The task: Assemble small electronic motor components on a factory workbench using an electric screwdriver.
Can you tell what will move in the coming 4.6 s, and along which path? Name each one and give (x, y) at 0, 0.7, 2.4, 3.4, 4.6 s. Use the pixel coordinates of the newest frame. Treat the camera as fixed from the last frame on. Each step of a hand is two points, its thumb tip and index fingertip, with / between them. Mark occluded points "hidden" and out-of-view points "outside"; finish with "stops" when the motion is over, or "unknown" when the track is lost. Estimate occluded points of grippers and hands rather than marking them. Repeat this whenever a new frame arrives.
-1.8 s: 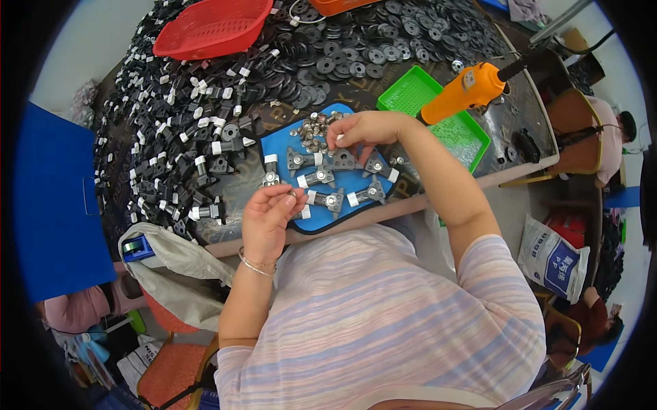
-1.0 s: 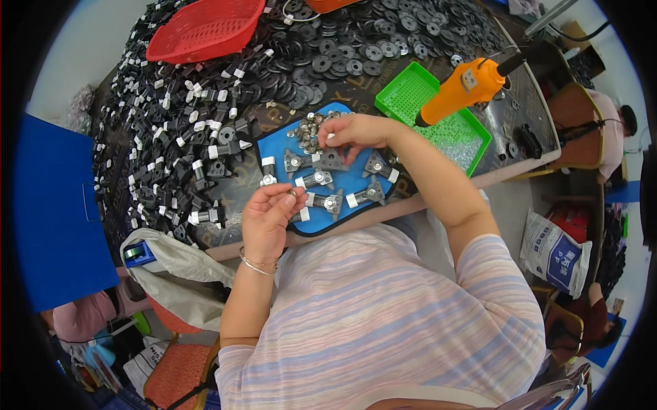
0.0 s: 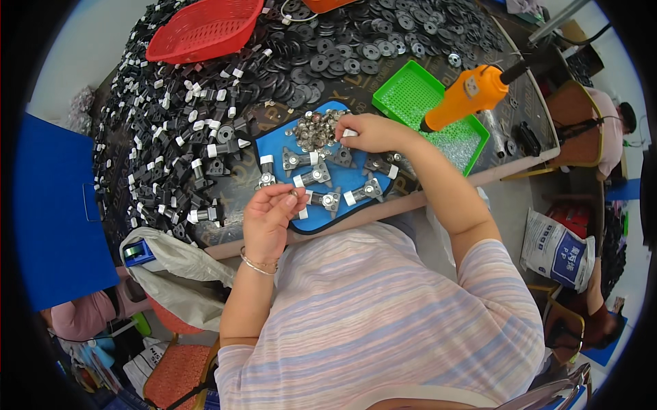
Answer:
black bracket with white tip: (228, 148) (228, 148) (228, 148) (228, 148) (264, 123)
small metal caps: (302, 186) (313, 180) hidden (280, 180) (250, 204)
right hand: (344, 143)/(340, 136) (325, 189)/(310, 175) (326, 180)/(322, 159) (353, 151)/(352, 132) (262, 145)/(259, 124)

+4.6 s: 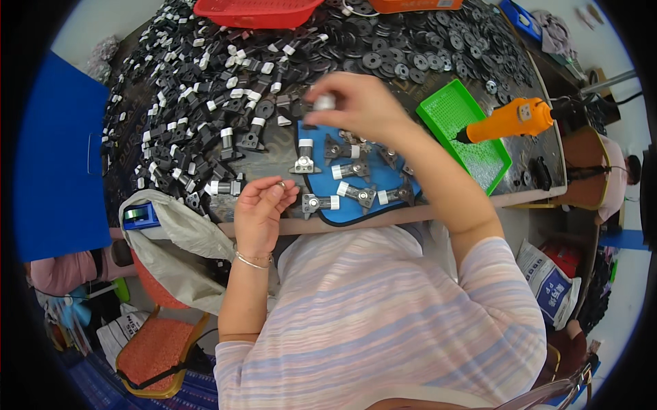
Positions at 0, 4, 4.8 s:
black bracket with white tip: (317, 105) (384, 172) (384, 171)
small metal caps: (282, 184) hidden (363, 186)
right hand: (311, 126)/(311, 105) (402, 181)/(406, 166) (376, 198)/(375, 186)

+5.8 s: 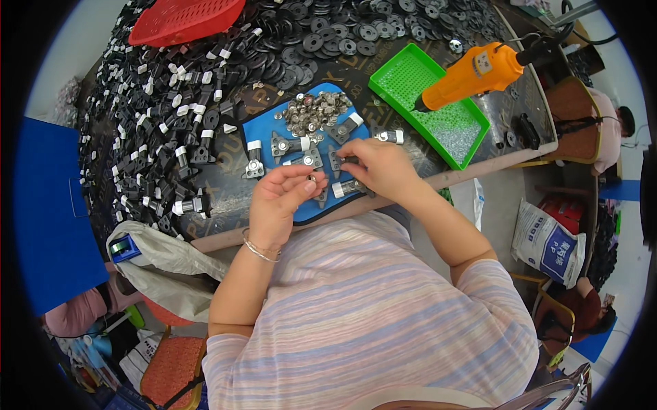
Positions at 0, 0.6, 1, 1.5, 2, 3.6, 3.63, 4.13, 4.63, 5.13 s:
small metal caps: (311, 177) (303, 176) (278, 146) (307, 100) hidden hidden hidden hidden hidden hidden
left hand: (310, 183)/(310, 167) (300, 180)/(300, 166) (278, 152)/(276, 138) (313, 104)/(314, 93) (341, 56)/(348, 45) (339, 150)/(337, 136) (339, 149)/(337, 136) (326, 71)/(325, 58) (314, 76)/(319, 68) (334, 183)/(344, 169)
right hand: (348, 167)/(346, 153) (348, 165)/(347, 155) (384, 169)/(388, 162) (396, 173)/(401, 169) (393, 173)/(398, 166) (379, 154)/(380, 118) (379, 154)/(380, 118) (390, 158)/(396, 143) (394, 159)/(400, 148) (350, 185)/(349, 140)

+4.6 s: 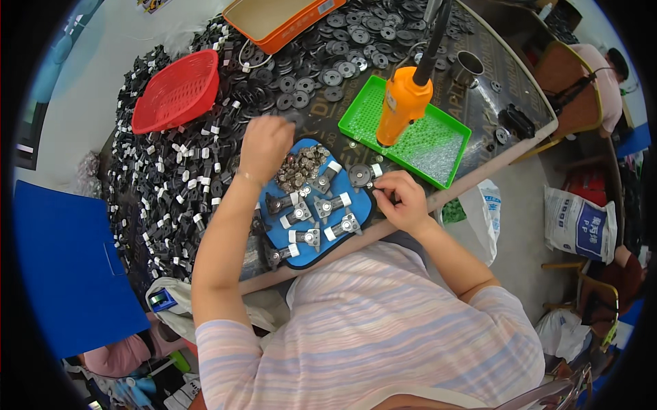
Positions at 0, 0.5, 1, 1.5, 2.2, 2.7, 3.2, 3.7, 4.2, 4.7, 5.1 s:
black plastic disc: hidden (327, 210) (325, 188) (322, 178) (327, 181) (329, 179) (326, 180) (324, 180) stops
black plastic disc: hidden (309, 199) (290, 211) (258, 222) (256, 220) (258, 222) (276, 221) (295, 220) (299, 225) (328, 200) (326, 206)
left hand: (289, 137)/(291, 129) (317, 232)/(321, 219) (298, 230)/(294, 219) (265, 236)/(258, 228) stops
right hand: (376, 195)/(378, 184) (331, 231)/(321, 192) (319, 204)/(330, 179) (330, 188)/(327, 157) (338, 192)/(323, 170) (338, 190)/(322, 168) (339, 189)/(319, 169) (302, 224)/(291, 209) (312, 231)/(291, 210) (336, 189)/(334, 181) (336, 194)/(337, 189)

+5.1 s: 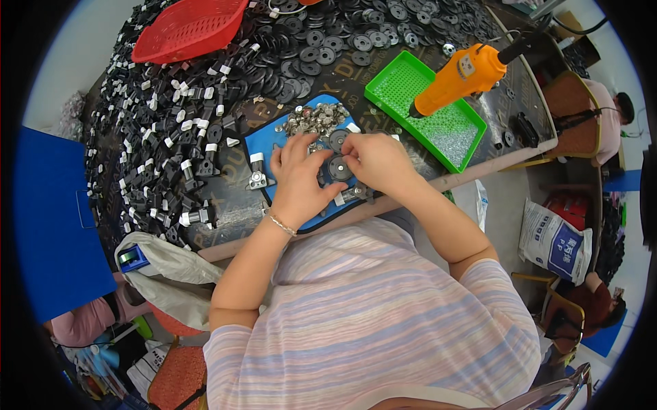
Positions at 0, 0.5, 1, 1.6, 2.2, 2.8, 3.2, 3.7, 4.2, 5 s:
orange electric screwdriver: (458, 79) (458, 79) (468, 69) (453, 62) (446, 64) (432, 82) (385, 85) (414, 86) (453, 64) (448, 71)
left hand: (340, 188)/(329, 157) (341, 188)/(328, 160) (349, 160)/(334, 135) (344, 155)/(333, 133) (346, 156)/(334, 135) (349, 156)/(337, 135) (351, 151)/(339, 136) (350, 156)/(341, 137) (354, 156)/(346, 128) (377, 157)/(374, 132)
right hand: (351, 158)/(351, 153) (389, 133)/(413, 125) (439, 68)/(448, 43) (424, 61)/(432, 44) (417, 61)/(424, 49) (387, 92)/(390, 61) (341, 107)/(350, 74) (373, 107)/(366, 77) (419, 63)/(425, 45) (419, 67)/(427, 54)

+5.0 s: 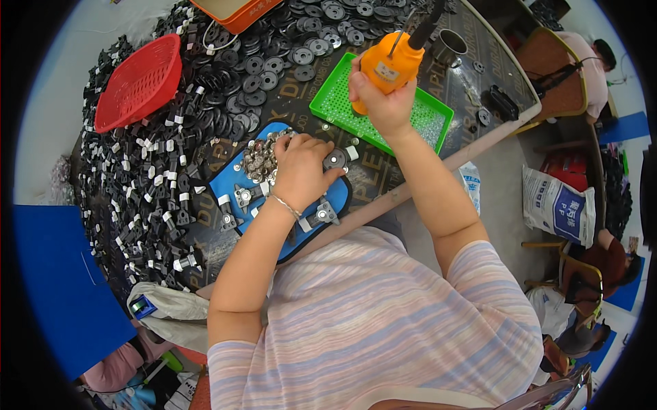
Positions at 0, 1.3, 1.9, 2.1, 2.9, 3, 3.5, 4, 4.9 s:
orange electric screwdriver: (386, 69) (405, 105) (417, 81) (414, 81) (350, 159) (340, 159) (318, 165) (351, 151) (432, 132)
black plastic disc: (335, 160) (336, 164) (337, 163) (336, 164) hidden hidden hidden hidden (325, 172)
left hand: (338, 172)/(331, 147) (340, 175)/(337, 150) (340, 175)/(336, 148) (339, 176)/(335, 148) (309, 209)/(292, 184) (310, 209)/(291, 185) (312, 201)/(296, 184) (314, 205)/(299, 187) (224, 131)/(226, 120)
right hand: (353, 74)/(359, 57) (378, 140)/(357, 107) (380, 89)/(385, 69) (379, 88)/(383, 70) (303, 198)/(298, 157) (297, 199)/(291, 161) (284, 201)/(279, 177) (330, 208)/(300, 173) (397, 149)/(409, 106)

